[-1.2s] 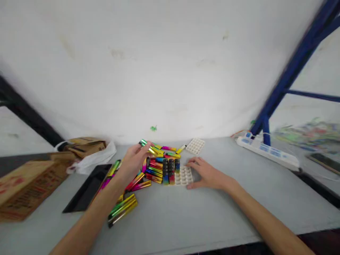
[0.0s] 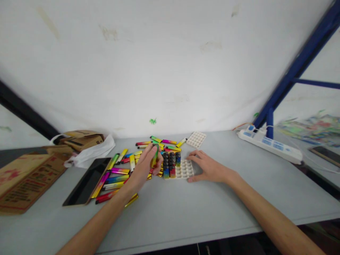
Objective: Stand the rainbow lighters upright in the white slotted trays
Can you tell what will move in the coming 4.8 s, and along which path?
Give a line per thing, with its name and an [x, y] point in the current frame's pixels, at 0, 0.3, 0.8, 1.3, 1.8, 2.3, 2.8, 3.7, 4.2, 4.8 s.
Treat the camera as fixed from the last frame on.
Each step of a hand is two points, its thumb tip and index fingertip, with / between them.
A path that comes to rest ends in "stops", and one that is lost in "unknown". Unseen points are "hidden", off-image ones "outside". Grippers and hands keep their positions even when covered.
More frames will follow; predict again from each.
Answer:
green-gold lighter: [156, 156] [173, 166] [178, 165] [178, 164] stops
green-gold lighter: [156, 140] [156, 140] [156, 140] [156, 140] [156, 139] [157, 135] [154, 139] [150, 154] [147, 156] [147, 157]
left hand: [158, 147]/[159, 155] [178, 159]/[178, 160] [181, 167]/[182, 162] [181, 166]/[183, 160] [156, 139]/[159, 137] [159, 137]/[159, 136] [156, 144]/[155, 139] [154, 145]/[154, 157] [151, 150]/[148, 163] [153, 150]/[149, 163]
right hand: [190, 183]/[185, 161] [189, 183]/[185, 161] [189, 183]/[185, 161] [189, 182]/[185, 161] [189, 183]/[185, 160] [189, 183]/[185, 160] [180, 171]/[180, 158] [187, 166]/[185, 158] [188, 164]/[185, 159] [187, 170]/[185, 158]

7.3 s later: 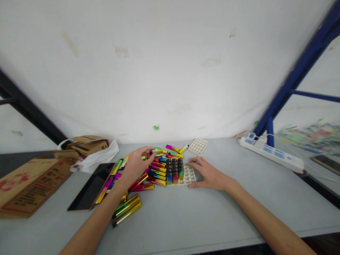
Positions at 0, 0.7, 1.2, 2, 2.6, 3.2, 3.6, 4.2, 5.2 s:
silver-gold lighter: [151, 152] [151, 161] [153, 165] [172, 172] [181, 174] [182, 175] stops
red-gold lighter: [146, 150] [146, 150] [146, 150] [146, 150] [146, 150] [146, 150] [145, 148] [143, 147] [153, 163]
left hand: [156, 154]/[156, 151] [153, 150]/[158, 163] [157, 157]/[155, 169] [172, 165]/[175, 163] [182, 176]/[185, 173] [183, 178]/[187, 174] [155, 148]/[158, 142] [145, 147]/[142, 146] [155, 156]/[155, 170]

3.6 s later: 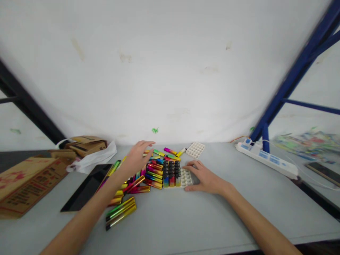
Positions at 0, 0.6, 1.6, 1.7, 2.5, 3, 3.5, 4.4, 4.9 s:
red-gold lighter: [143, 151] [141, 149] [149, 165] [150, 165] [182, 163] [182, 168] [183, 165] stops
silver-gold lighter: [181, 152] [181, 152] [181, 152] [181, 152] [181, 152] [181, 152] [181, 152] [180, 153] [176, 140]
left hand: [152, 150]/[155, 145] [143, 150]/[139, 148] [152, 157]/[152, 172] [152, 154]/[156, 165] [183, 162]/[184, 164] [182, 164]/[184, 167] [182, 162]/[185, 165] [181, 149]/[180, 147] [179, 137]/[178, 139]

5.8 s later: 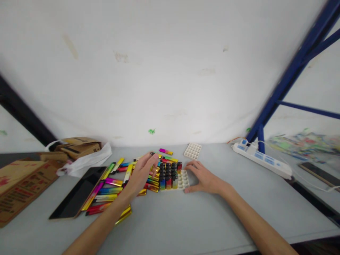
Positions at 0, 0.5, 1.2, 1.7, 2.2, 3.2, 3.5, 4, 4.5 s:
silver-gold lighter: [152, 160] [175, 165] [180, 170] stops
magenta-gold lighter: [166, 152] [166, 152] [166, 152] [166, 152] [168, 150] [153, 162] [153, 163] [155, 161] [168, 161]
left hand: [158, 154]/[155, 165] [182, 152]/[180, 158] [184, 168]/[181, 169] [171, 152]/[173, 148] [166, 153]/[166, 152] [160, 155]/[154, 168] [161, 159]/[152, 170] [161, 155]/[155, 167] [176, 153]/[175, 161]

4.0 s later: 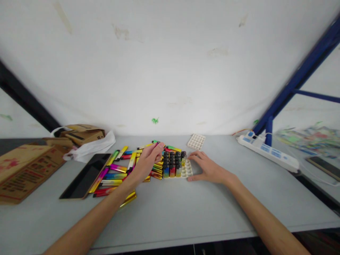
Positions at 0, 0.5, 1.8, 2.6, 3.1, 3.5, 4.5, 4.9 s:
magenta-gold lighter: [158, 150] [174, 150] [185, 161] stops
green-gold lighter: [157, 142] [157, 142] [157, 142] [158, 143] [160, 132] [158, 141] [161, 147] [183, 164]
left hand: [164, 143]/[158, 156] [180, 141]/[179, 150] [189, 161]/[187, 162] [155, 145]/[157, 143] [158, 128]/[157, 128] [159, 132]/[164, 135] [166, 138]/[166, 143] [189, 164]/[192, 162]

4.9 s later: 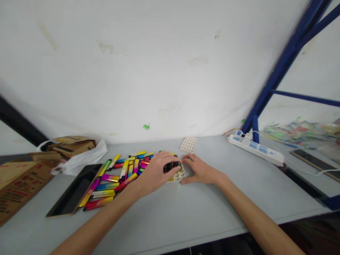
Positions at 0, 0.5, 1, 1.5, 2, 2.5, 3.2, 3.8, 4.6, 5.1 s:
silver-gold lighter: [137, 154] [137, 154] [137, 150] [137, 148] [141, 150] [146, 161] [172, 168] [175, 171] [177, 174] [177, 174]
left hand: [180, 168]/[183, 165] [180, 172]/[181, 170] [148, 148]/[150, 146] [140, 149]/[136, 148] [146, 142]/[150, 147] [149, 155]/[146, 166] [177, 164]/[179, 162] [179, 176]/[178, 175] [114, 162]/[113, 164] [123, 165]/[127, 161]

